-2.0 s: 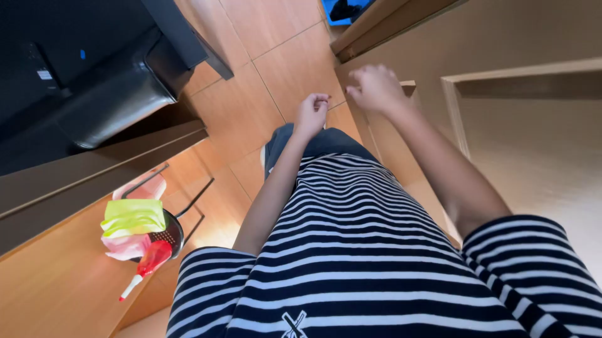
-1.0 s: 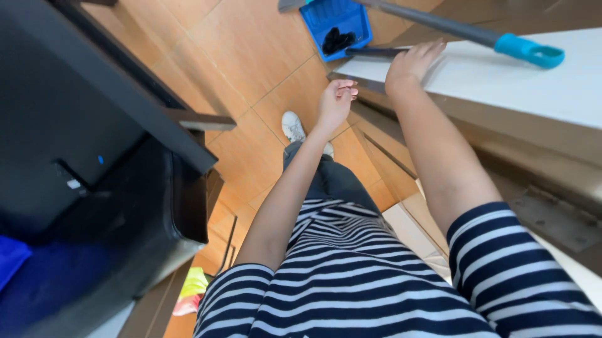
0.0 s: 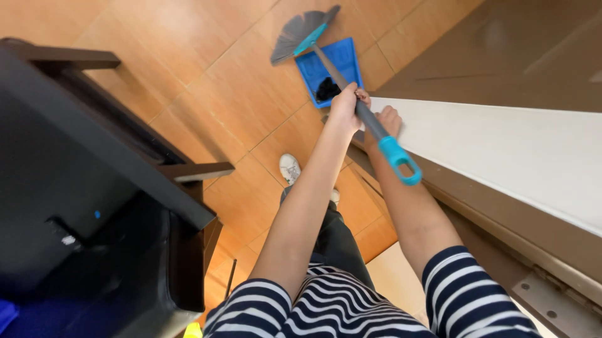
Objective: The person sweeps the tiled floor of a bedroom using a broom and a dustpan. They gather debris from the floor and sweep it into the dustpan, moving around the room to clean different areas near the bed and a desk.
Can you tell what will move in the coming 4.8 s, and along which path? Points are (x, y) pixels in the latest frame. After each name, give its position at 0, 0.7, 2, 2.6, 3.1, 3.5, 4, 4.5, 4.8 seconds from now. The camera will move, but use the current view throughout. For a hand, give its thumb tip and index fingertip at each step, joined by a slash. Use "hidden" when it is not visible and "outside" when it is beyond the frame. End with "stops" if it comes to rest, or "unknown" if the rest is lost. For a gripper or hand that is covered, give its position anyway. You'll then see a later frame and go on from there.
grey and teal broom: (336, 75) (239, 203) outside outside outside outside outside outside outside
blue long-handled dustpan: (329, 77) (278, 115) (279, 216) (293, 253) (292, 258) (289, 240) (292, 236) (289, 263) (277, 302)
left hand: (357, 82)/(355, 89) (258, 205)/(261, 220) outside outside outside (322, 332)/(325, 324) (315, 311)/(315, 306) outside outside
right hand: (375, 123)/(380, 118) (325, 187)/(324, 174) (326, 319)/(315, 312) outside outside outside outside outside outside

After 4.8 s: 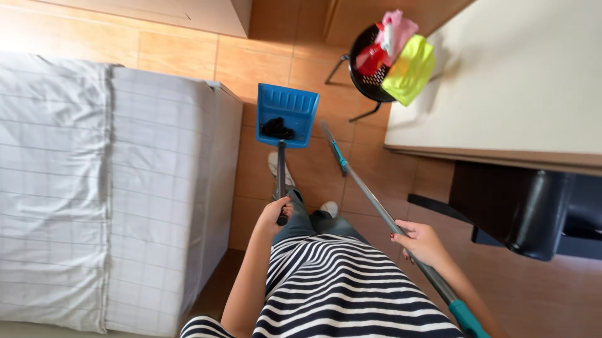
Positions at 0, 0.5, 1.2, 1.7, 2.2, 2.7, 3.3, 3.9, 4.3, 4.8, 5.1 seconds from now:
grey and teal broom: (378, 207) (316, 111) outside outside outside outside outside outside outside outside outside
blue long-handled dustpan: (285, 120) (236, 36) outside outside outside outside outside outside outside outside outside
left hand: (288, 197)/(288, 200) (244, 113)/(241, 117) (265, 43)/(263, 44) outside outside outside outside outside outside outside outside
right hand: (394, 237)/(396, 221) (330, 152)/(331, 138) outside outside outside outside outside outside outside outside outside

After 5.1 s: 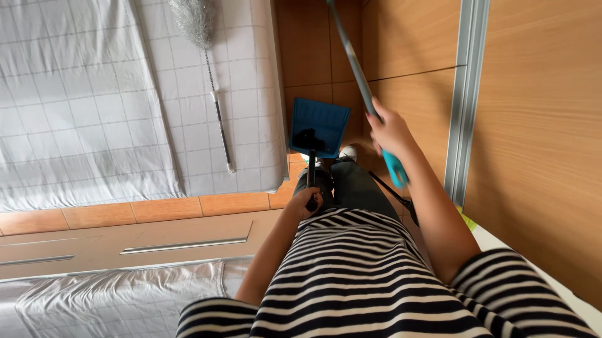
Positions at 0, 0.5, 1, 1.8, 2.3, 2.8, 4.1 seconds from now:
grey and teal broom: (356, 68) (334, 89) (365, 104) (373, 175) (399, 207) (363, 194) (343, 283)
blue long-handled dustpan: (318, 131) (316, 134) (316, 138) (325, 176) (326, 202) (310, 213) (292, 220)
left hand: (319, 189)/(317, 192) (317, 190)/(316, 193) (322, 189)/(321, 192) (347, 227)/(347, 230) (338, 249)/(337, 252) (319, 249)/(318, 252) (283, 251)/(286, 246)
right hand: (367, 118)/(371, 99) (361, 138)/(354, 117) (389, 168)/(391, 145) (413, 218)/(397, 194) (435, 260)/(431, 232) (382, 237)/(381, 214) (366, 328)/(365, 299)

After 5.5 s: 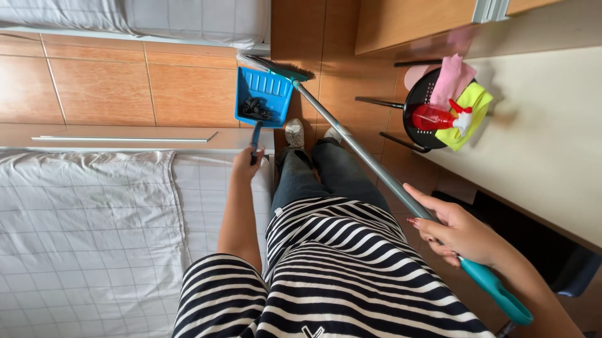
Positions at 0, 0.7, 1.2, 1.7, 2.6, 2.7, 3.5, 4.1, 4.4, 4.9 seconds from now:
grey and teal broom: (353, 143) (308, 157) (330, 161) (327, 176) (343, 222) (336, 222) (238, 151) (80, 88) outside outside
blue long-handled dustpan: (262, 101) (297, 108) (305, 137) (309, 160) (307, 212) (307, 213) (298, 202) (298, 202) hidden hidden
left hand: (252, 147)/(257, 146) (316, 162)/(321, 162) (345, 185)/(350, 188) (357, 218)/(357, 216) (351, 245)/(356, 241) (349, 252)/(354, 252) (276, 145)/(280, 139) (114, 66)/(128, 64) outside outside
right hand: (413, 224)/(404, 184) (413, 209)/(384, 173) (401, 180)/(376, 152) (382, 184)/(365, 162) (398, 227)/(381, 209) (393, 227)/(377, 207) (297, 159)/(281, 135) (111, 105)/(102, 79) outside outside

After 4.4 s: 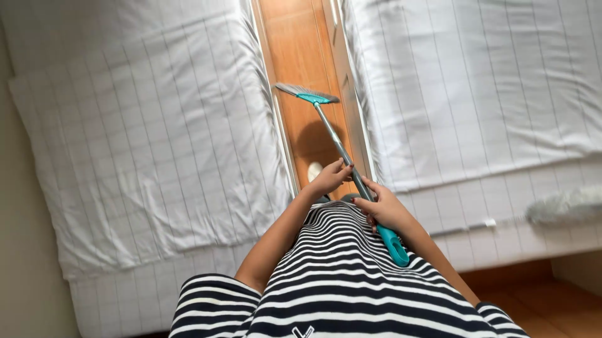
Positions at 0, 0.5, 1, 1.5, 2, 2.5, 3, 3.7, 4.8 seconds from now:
grey and teal broom: (340, 148) (323, 7) outside outside outside outside outside outside outside
left hand: (351, 166)/(353, 168) (332, 52)/(348, 19) outside outside outside outside outside outside outside
right hand: (355, 202)/(361, 177) (347, 38)/(347, 35) outside outside outside outside outside outside outside

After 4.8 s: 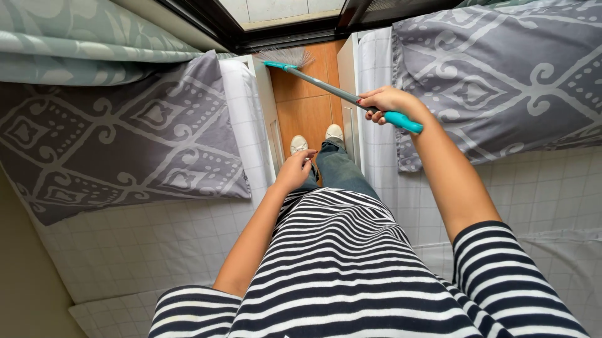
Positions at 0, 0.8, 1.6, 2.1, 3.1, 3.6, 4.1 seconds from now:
grey and teal broom: (329, 88) (354, 165) (328, 151) (348, 207) (336, 250) (313, 217) (332, 277)
left hand: (309, 161)/(314, 152) (330, 166)/(336, 156) (348, 191)/(343, 183) (367, 243)/(369, 239) (353, 288)/(354, 284) (329, 245)/(327, 241) (347, 314)/(346, 311)
right hand: (361, 105)/(353, 101) (390, 205)/(384, 189) (345, 205)/(341, 192) (378, 269)/(371, 248) (357, 326)/(357, 300) (323, 276)/(327, 255) outside/(352, 332)

